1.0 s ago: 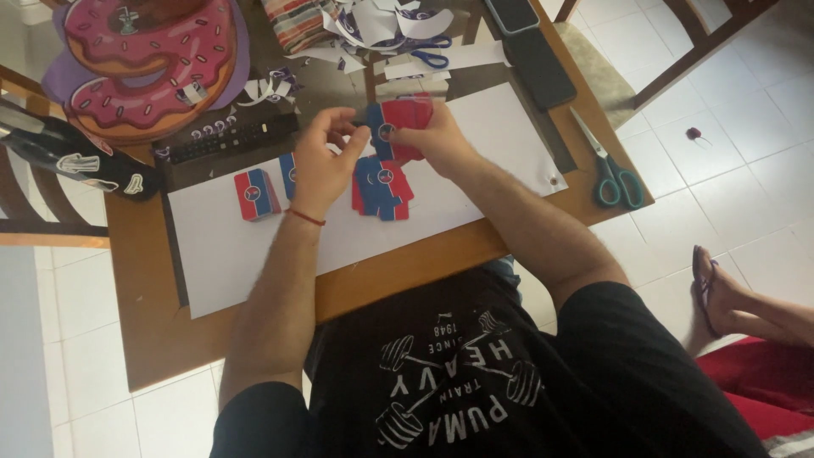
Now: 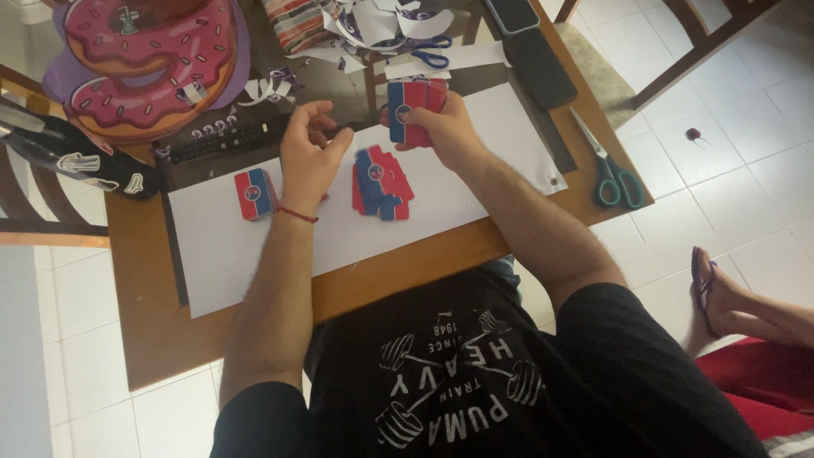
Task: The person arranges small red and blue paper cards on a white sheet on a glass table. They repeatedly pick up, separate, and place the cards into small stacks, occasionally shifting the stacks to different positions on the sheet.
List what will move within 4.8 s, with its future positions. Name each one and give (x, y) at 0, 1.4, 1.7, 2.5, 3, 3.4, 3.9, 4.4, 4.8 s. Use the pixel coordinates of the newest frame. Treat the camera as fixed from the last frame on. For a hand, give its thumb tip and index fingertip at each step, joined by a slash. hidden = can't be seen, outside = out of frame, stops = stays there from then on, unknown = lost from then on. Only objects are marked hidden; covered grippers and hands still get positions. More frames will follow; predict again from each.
stack of red and blue cards: (415, 112) (409, 116) (406, 125) (413, 111) (404, 130) (414, 112) (416, 109) (401, 133) (412, 111)
red and blue card: hidden (398, 116) (383, 130) (371, 157) (393, 175) stops
red and blue card: hidden hidden hidden (403, 111) (374, 139) (361, 135) (373, 174) (373, 174) hidden
red and blue card: hidden hidden hidden hidden hidden (405, 111) (406, 109) (376, 142) (366, 150)
left hand: (349, 132)/(330, 107) (355, 145)/(336, 117) (376, 135)/(364, 123) (358, 143)/(341, 113) (374, 138)/(361, 117) (356, 128)/(344, 107) (354, 133)/(328, 107) (361, 130)/(356, 117) (352, 137)/(342, 116)
right hand: (399, 116)/(398, 94) (395, 123)/(395, 104) (381, 139)/(385, 119) (399, 117)/(398, 97) (378, 150)/(378, 135) (403, 111)/(400, 95) (403, 111)/(401, 93) (371, 149)/(375, 132) (405, 113)/(397, 98)

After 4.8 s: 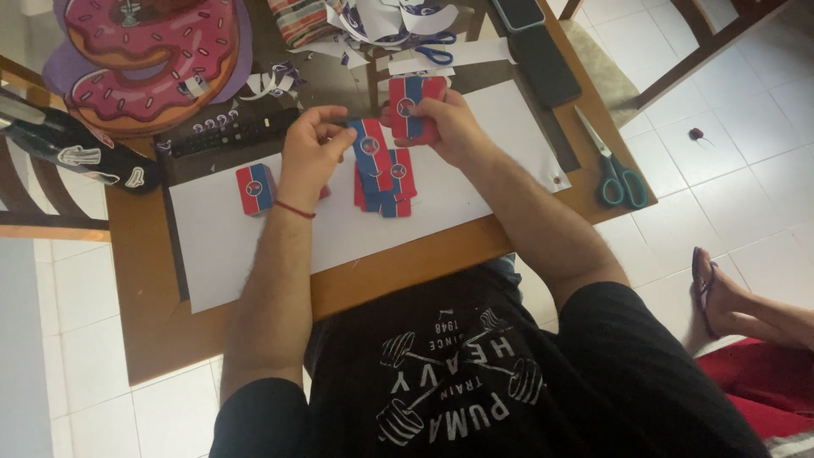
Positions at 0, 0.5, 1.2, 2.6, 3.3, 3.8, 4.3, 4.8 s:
stack of red and blue cards: (416, 108) (410, 124) (417, 108) (415, 110) (412, 114) (410, 113) (408, 124) (413, 112)
red and blue card: (369, 146) (381, 171) (381, 171) hidden hidden hidden hidden hidden
red and blue card: (406, 107) (385, 129) (364, 144) hidden hidden hidden hidden hidden
red and blue card: hidden hidden hidden (401, 110) (365, 140) (364, 155) hidden hidden
red and blue card: hidden hidden hidden hidden (403, 114) (398, 113) (369, 138) (379, 160)
left hand: (355, 133)/(345, 112) (370, 122)/(356, 117) (360, 130)/(348, 115) (354, 134)/(324, 106) (359, 127)/(347, 107) (351, 136)/(329, 118) (358, 128)/(350, 107) (369, 140)/(348, 119)
right hand: (409, 109)/(401, 94) (390, 132)/(387, 111) (408, 110)/(406, 93) (401, 117)/(400, 97) (395, 117)/(392, 100) (399, 124)/(397, 102) (384, 129)/(387, 117) (400, 118)/(395, 100)

